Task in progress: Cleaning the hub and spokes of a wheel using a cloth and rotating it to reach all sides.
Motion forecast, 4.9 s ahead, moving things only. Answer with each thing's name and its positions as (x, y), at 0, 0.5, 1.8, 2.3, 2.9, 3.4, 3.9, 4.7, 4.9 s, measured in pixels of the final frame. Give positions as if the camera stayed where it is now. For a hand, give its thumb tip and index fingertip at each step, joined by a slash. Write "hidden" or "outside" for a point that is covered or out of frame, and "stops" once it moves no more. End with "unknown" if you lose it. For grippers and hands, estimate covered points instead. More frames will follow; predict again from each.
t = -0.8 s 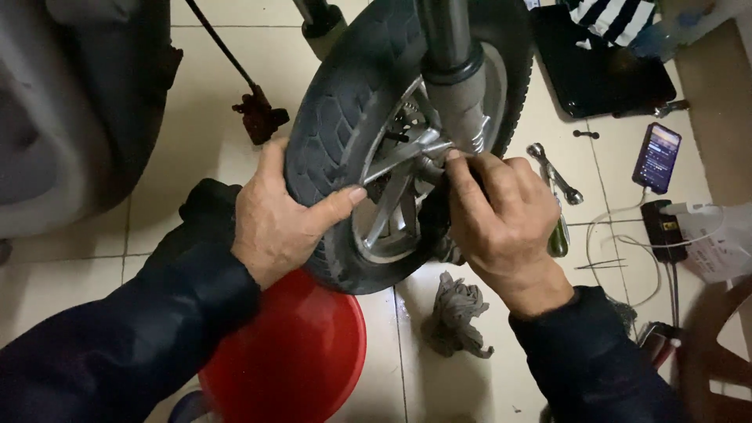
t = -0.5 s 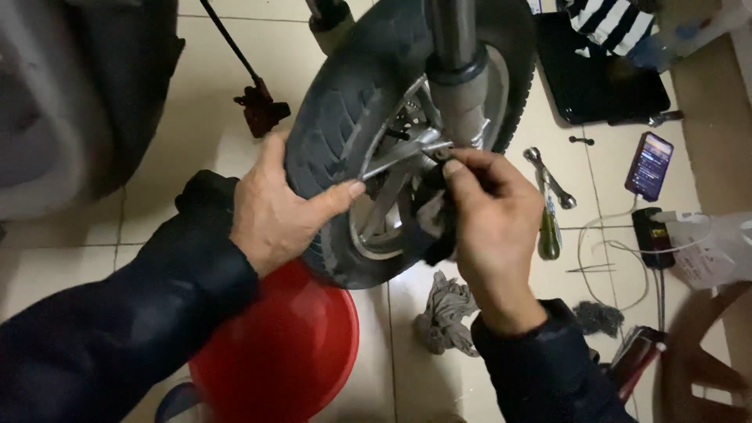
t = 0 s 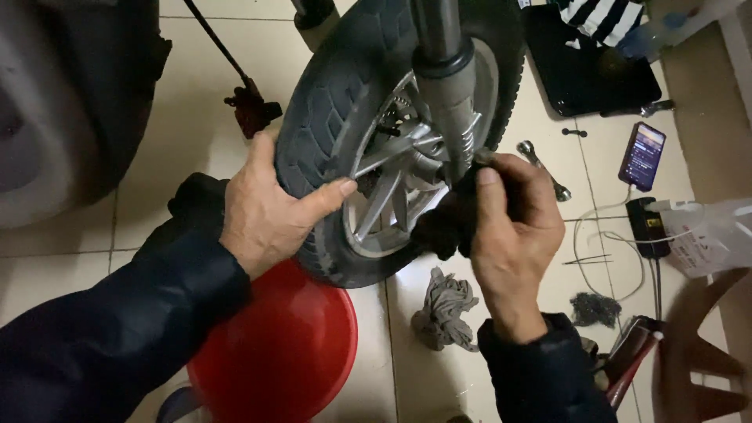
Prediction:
scooter wheel with black tire and silver spokes: (405, 141) (404, 138) (409, 128) (410, 127) (409, 126) (409, 127) (405, 124) (408, 132) (411, 129)
dark striped cloth: (449, 221) (426, 210) (451, 197) (460, 194) (459, 196) (464, 194) (458, 197) (575, 207) (476, 242)
left hand: (345, 184)/(290, 125) (349, 184)/(295, 136) (344, 181)/(290, 140) (342, 182)/(292, 150) (344, 181)/(291, 134) (345, 182)/(294, 135) (345, 182)/(291, 127) (342, 185)/(289, 147) (343, 187)/(290, 139)
right hand: (488, 175)/(492, 161) (444, 167)/(443, 153) (489, 121)/(473, 117) (534, 116)/(530, 102) (492, 116)/(477, 117) (516, 115)/(515, 102) (476, 119)/(488, 109) (695, 168)/(707, 172) (506, 225)/(517, 225)

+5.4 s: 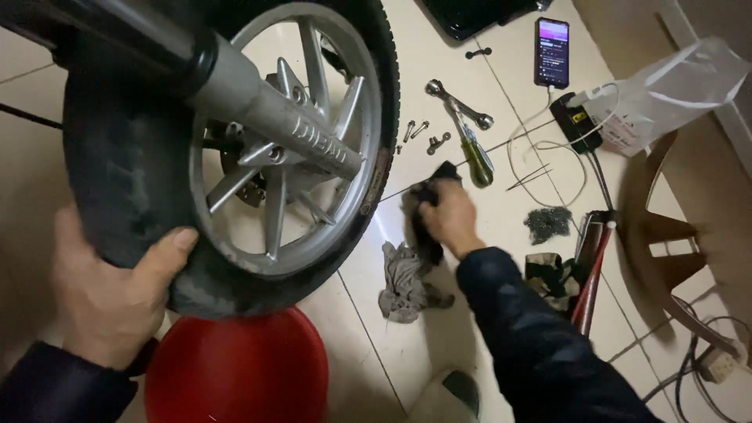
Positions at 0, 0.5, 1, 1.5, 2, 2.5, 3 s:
scooter wheel with black tire and silver spokes: (253, 135) (246, 145) (247, 149) (244, 151) (231, 165) (209, 172) (184, 196)
dark striped cloth: (425, 209) (546, 115) (530, 122) stops
crumpled grey rag: (408, 283) (408, 283) (403, 259) (354, 189) (358, 268) (281, 175) (277, 183)
left hand: (189, 235)/(115, 203) (188, 232)/(114, 198) (189, 234)/(120, 205) (189, 233)/(124, 214) (184, 238)/(113, 203) (180, 236)/(100, 191) (171, 242)/(122, 220)
right hand: (425, 205)/(433, 185) (520, 144)/(537, 101) (414, 270)/(411, 264) (358, 227)/(338, 210) (380, 259)/(368, 242) (285, 210)/(293, 168) (275, 206)/(271, 168)

